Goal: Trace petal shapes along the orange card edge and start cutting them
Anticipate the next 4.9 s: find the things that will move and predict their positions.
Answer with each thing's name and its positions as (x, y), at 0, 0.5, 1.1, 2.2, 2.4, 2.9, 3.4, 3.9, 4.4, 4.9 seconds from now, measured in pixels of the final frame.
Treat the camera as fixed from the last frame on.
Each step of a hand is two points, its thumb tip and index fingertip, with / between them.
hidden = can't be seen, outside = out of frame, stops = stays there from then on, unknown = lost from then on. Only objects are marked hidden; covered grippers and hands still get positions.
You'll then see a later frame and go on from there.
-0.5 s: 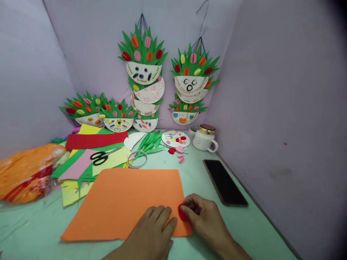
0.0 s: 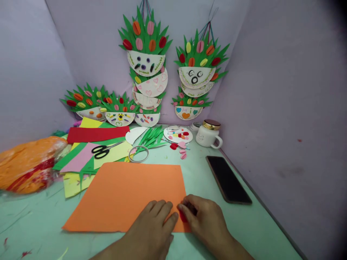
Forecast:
red paper petal template: (183, 214) (184, 210) (183, 211) (187, 221) (187, 220) (188, 222) stops
left hand: (172, 232)/(177, 217) (174, 228)/(175, 213) (171, 233)/(180, 214) (179, 251)/(192, 230) (178, 250)/(193, 229) (175, 235)/(192, 225) (171, 243)/(192, 227) (170, 248)/(190, 227) stops
right hand: (181, 203)/(182, 212) (188, 209)/(181, 206) (187, 200)/(179, 199) (187, 200)/(182, 201) (185, 204)/(182, 201) (184, 212)/(184, 202) (185, 209)/(184, 202) (185, 210)/(184, 202) (185, 213)/(184, 201) (185, 213)/(184, 201)

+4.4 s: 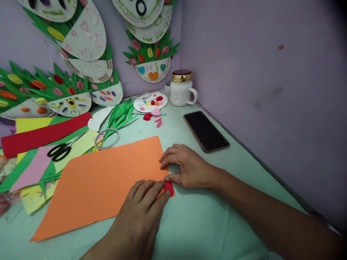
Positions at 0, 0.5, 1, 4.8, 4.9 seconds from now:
light blue pencil: (150, 113) (150, 113) (150, 113) (178, 131) (197, 139)
right hand: (165, 180)/(162, 170) (165, 180)/(161, 170) (164, 181)/(161, 170) (151, 103)/(154, 103) (170, 130)/(169, 127)

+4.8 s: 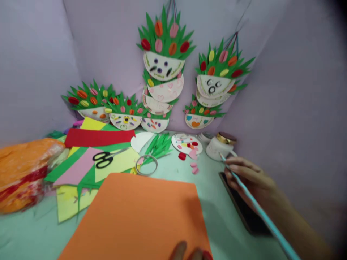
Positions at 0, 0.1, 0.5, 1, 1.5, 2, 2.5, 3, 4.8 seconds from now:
red paper petal template: hidden (208, 257) (209, 259) outside outside outside outside (208, 259) (207, 259)
light blue pencil: (256, 204) (284, 226) (263, 232) (252, 223) outside outside (252, 230) (244, 231) (248, 236)
right hand: (223, 162)/(220, 159) (243, 198)/(234, 190) (242, 235)/(233, 244) (234, 229)/(228, 241) (221, 239)/(215, 242) (220, 241)/(215, 242) (225, 230)/(227, 250) (217, 233)/(227, 259) (223, 236)/outside

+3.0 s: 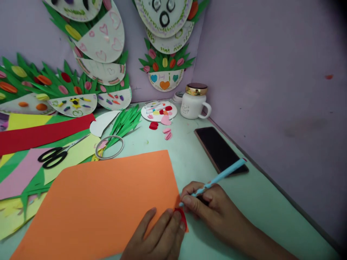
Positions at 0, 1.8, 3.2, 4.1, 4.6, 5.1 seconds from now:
light blue pencil: (214, 181) (218, 185) outside (208, 256) outside outside
left hand: (172, 240)/(180, 226) (172, 239)/(181, 226) outside/(186, 229) (181, 210)/(195, 189) (182, 210)/(198, 182) (183, 212)/(200, 191)
right hand: (181, 195)/(190, 217) (186, 196)/(195, 217) (190, 234)/(188, 247) (191, 237)/(186, 244) (186, 246)/(175, 234) (180, 235)/(174, 227)

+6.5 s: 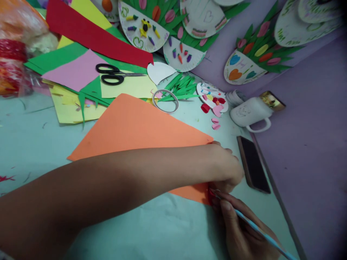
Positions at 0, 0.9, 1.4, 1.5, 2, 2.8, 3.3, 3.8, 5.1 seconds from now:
red paper petal template: (211, 194) (210, 196) (210, 195) (210, 195) (210, 194) (210, 195) (213, 195) (216, 193) (220, 198)
light blue pencil: (254, 227) (267, 234) (298, 253) (303, 256) (313, 259) (309, 250) (242, 236) (248, 234) (292, 230)
left hand: (215, 191)/(230, 181) (216, 190)/(233, 179) (216, 195)/(230, 176) (216, 195)/(229, 176) (215, 191)/(227, 176) (216, 192)/(227, 175) (214, 191)/(226, 175) (200, 218)/(219, 203) (211, 222)/(222, 204)
right hand: (221, 200)/(217, 197) (222, 203)/(216, 198) (225, 204)/(216, 201) (226, 203)/(217, 202) (229, 206)/(217, 208) (236, 208)/(222, 219) (230, 214)/(222, 208) (239, 221)/(231, 207) (243, 210)/(228, 216)

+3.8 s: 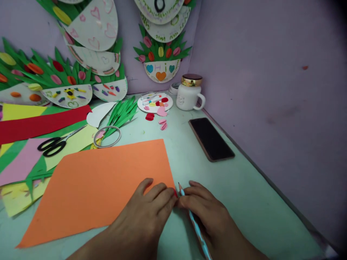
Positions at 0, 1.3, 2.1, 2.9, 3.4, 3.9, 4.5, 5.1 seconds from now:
red paper petal template: (176, 194) (174, 198) (174, 197) (174, 198) (169, 199) (162, 197) (161, 199) (163, 200)
light blue pencil: (194, 223) (228, 196) (231, 193) (202, 233) (191, 191) (193, 198) (193, 198) (190, 201)
left hand: (163, 230)/(180, 203) (168, 229)/(179, 203) (170, 230)/(179, 202) (163, 226)/(179, 203) (157, 229)/(174, 209) (148, 223)/(166, 203) (144, 224)/(167, 205) (150, 237)/(167, 208)
right hand: (191, 213)/(171, 206) (185, 202)/(182, 213) (186, 197)/(186, 211) (197, 216)/(179, 201) (169, 175)/(160, 174) (171, 178)/(161, 176) (173, 177)/(163, 176) (164, 192)/(161, 174)

